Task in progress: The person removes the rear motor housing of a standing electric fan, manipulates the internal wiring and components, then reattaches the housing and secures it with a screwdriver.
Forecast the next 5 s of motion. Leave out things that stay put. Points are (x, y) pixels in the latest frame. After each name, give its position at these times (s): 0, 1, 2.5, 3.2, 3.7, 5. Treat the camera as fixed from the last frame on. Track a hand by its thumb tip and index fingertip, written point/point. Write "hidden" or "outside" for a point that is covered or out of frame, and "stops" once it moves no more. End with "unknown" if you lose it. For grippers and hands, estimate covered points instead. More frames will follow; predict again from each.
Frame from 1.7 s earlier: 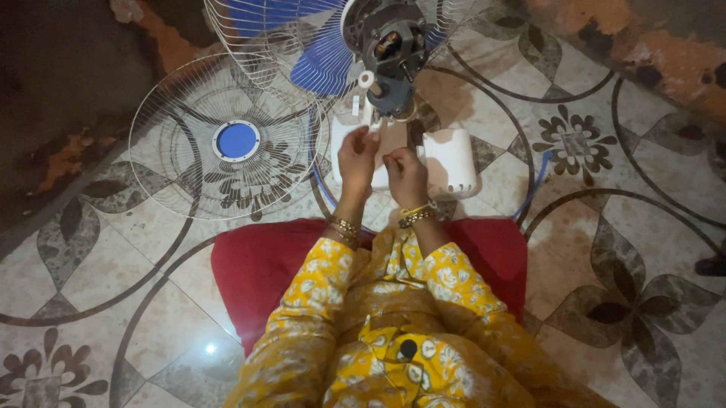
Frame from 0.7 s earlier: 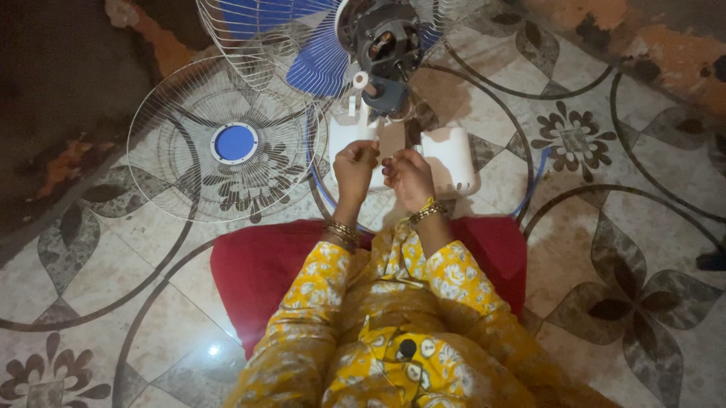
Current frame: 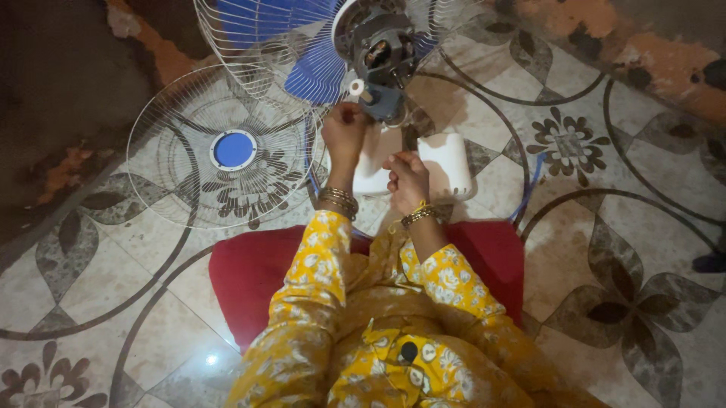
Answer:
electric fan with blue blades: (374, 42) (382, 40) (383, 39) (387, 37) stops
left hand: (360, 112)/(357, 108) (371, 113)/(373, 105) (378, 119)/(379, 118) (382, 116)/(382, 118) (382, 117)/(385, 111) (378, 113)/(379, 111)
right hand: (391, 157)/(395, 155) (379, 128)/(385, 124) (399, 151)/(398, 142) (393, 133)/(399, 134) (389, 128)/(396, 131) (397, 124)/(394, 119)

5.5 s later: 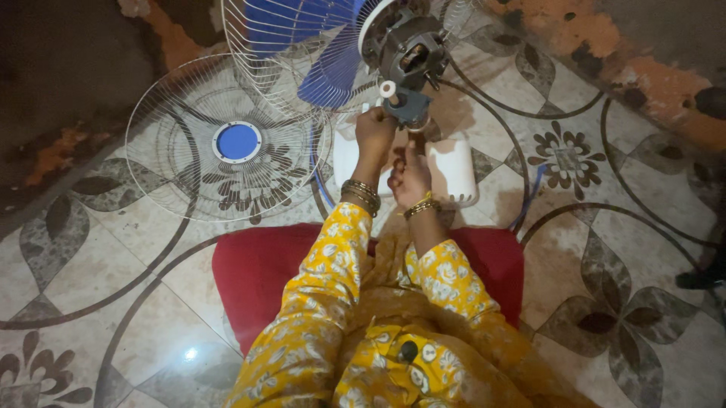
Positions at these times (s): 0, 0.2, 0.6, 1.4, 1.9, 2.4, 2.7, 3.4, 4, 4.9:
electric fan with blue blades: (403, 42) (402, 41) (407, 42) (415, 31) (408, 28) (405, 41) (405, 41) (405, 41) (405, 41) outside
white vented motor housing: (451, 171) (451, 171) (451, 171) (451, 171) (451, 171) (451, 171) (451, 171) (451, 171) (449, 162) (471, 125)
left hand: (392, 117)/(396, 119) (395, 119)/(397, 120) (395, 114)/(394, 116) (373, 112)/(377, 113) (367, 124)/(377, 122) (373, 191)/(376, 194) (364, 201)/(365, 204) (335, 189)/(335, 194) (357, 93)/(337, 77) (413, 94)/(356, 57)
right hand: (413, 146)/(400, 156) (400, 161)/(392, 169) (408, 154)/(399, 156) (385, 127)/(381, 135) (392, 133)/(387, 135) (366, 189)/(363, 185) (358, 210)/(351, 207) (382, 226)/(383, 219) (448, 136)/(463, 128) (451, 129)/(485, 116)

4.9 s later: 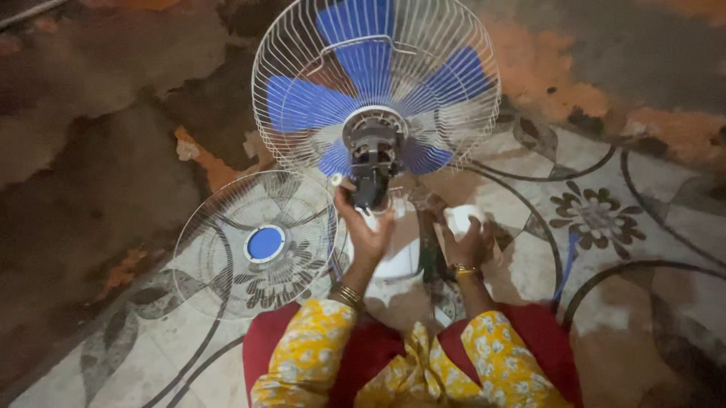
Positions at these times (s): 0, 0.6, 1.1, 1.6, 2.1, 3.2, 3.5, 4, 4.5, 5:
electric fan with blue blades: (374, 138) (384, 141) (384, 142) (383, 140) (378, 142) (368, 144) (368, 141) (376, 138) (378, 134) (390, 132)
white vented motor housing: (464, 223) (473, 240) (473, 243) (474, 244) (474, 243) (429, 195) (409, 165) (403, 176) (399, 171) (410, 167)
left hand: (387, 212)/(341, 190) (400, 194)/(361, 165) (407, 198)/(358, 166) (402, 211)/(339, 180) (394, 207)/(353, 178) (395, 208)/(358, 177) (404, 207)/(353, 178) (396, 200)/(349, 179) (393, 207)/(345, 176) (390, 200)/(362, 176)
right hand: (443, 229)/(472, 216) (455, 248)/(479, 235) (459, 253)/(485, 243) (472, 251)/(508, 245) (463, 249)/(509, 269) (406, 248)/(442, 218) (385, 207)/(390, 143) (378, 216)/(390, 183) (375, 214)/(389, 184) (386, 206)/(416, 170)

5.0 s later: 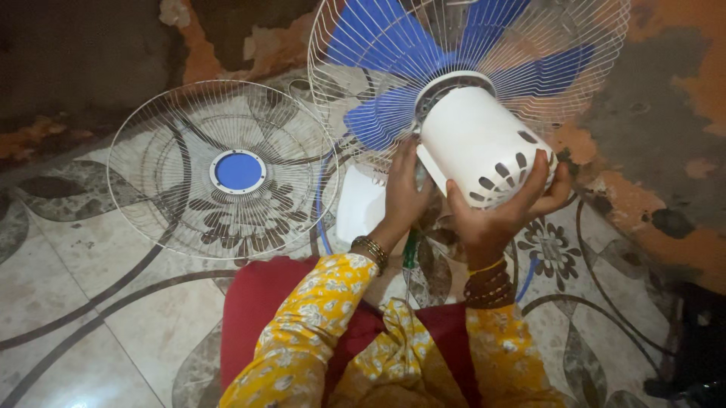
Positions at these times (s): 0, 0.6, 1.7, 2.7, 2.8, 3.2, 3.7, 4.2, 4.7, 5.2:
white vented motor housing: (483, 147) (467, 134) (463, 136) (472, 132) stops
green-handled screwdriver: (410, 258) (410, 258) (410, 258) (593, 232) (684, 292) (604, 289) (561, 256) (613, 232) (616, 246) (678, 147)
left hand: (428, 174)/(410, 138) (421, 176)/(391, 141) (464, 200)/(433, 142) (470, 192)/(449, 139) (468, 187)/(465, 143) (474, 203)/(477, 154) (470, 206)/(486, 161) (470, 197)/(492, 166) (470, 198)/(486, 172) (470, 204)/(494, 182)
right hand: (456, 182)/(540, 156) (430, 173)/(513, 159) (448, 193)/(512, 157) (590, 247)/(565, 233) (645, 269)/(643, 259) (570, 236)/(559, 226) (540, 204)/(535, 195) (555, 190)/(551, 183) (568, 195)/(616, 190) (586, 146)/(716, 106)

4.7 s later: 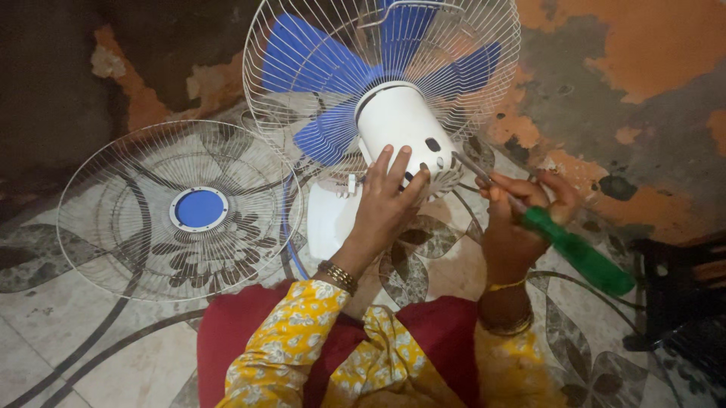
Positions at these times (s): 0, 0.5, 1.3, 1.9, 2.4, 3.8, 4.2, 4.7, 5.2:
white vented motor housing: (407, 139) (409, 137) (407, 138) (410, 142) (407, 149) (394, 150) (390, 149) (388, 149) (375, 152)
green-handled screwdriver: (542, 223) (569, 131) (465, 75) (575, 98) (486, 187) (518, 150) (506, 105) (464, 65) (430, 71)
left hand: (420, 197)/(427, 171) (420, 203)/(436, 180) (419, 200)/(445, 172) (429, 204)/(415, 152) (423, 199)/(364, 150) (372, 175)/(351, 147) (359, 176)/(346, 151) (353, 173)/(342, 151) (329, 174)/(324, 160)
right hand: (500, 183)/(537, 173) (504, 137)/(595, 90) (454, 111)/(490, 42) (515, 113)/(554, 81) (467, 194)/(478, 180) (509, 160)/(499, 155) (497, 110)/(484, 112) (473, 70)/(458, 64) (453, 70)/(430, 69)

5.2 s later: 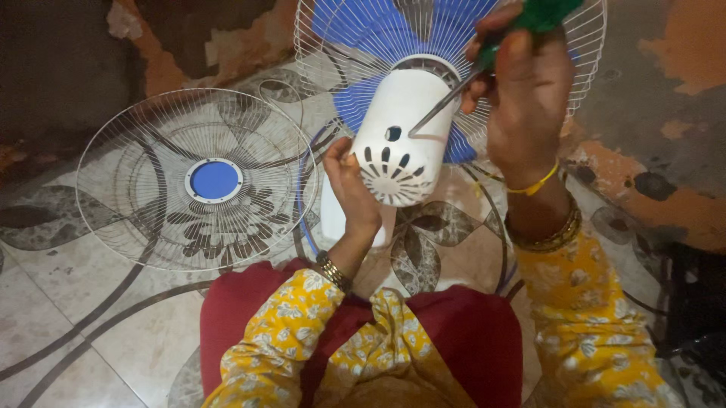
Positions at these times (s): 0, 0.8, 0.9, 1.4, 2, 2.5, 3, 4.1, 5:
white vented motor housing: (404, 136) (400, 136) (399, 136) (396, 137) (408, 127) (418, 119) (425, 119) stops
green-handled screwdriver: (499, 48) (464, 51) (462, 50) (418, 47) (444, 44) (464, 26) (499, 20) (551, 72) (526, 28)
left hand: (353, 157)/(348, 140) (344, 155)/(344, 137) (343, 155)/(344, 137) (342, 155)/(342, 137) (443, 185)/(357, 130) (447, 181)/(402, 132) (448, 181)/(433, 137) (451, 184)/(451, 140) (450, 183)/(453, 134)
right hand: (524, 48)/(490, 45) (461, 67)/(444, 54) (456, 72)/(440, 59) (403, 69)/(394, 60) (421, 74)/(422, 62) (446, 42)/(447, 44) (489, 26)/(480, 30) (523, 84)/(527, 74) (498, 37)/(508, 22)

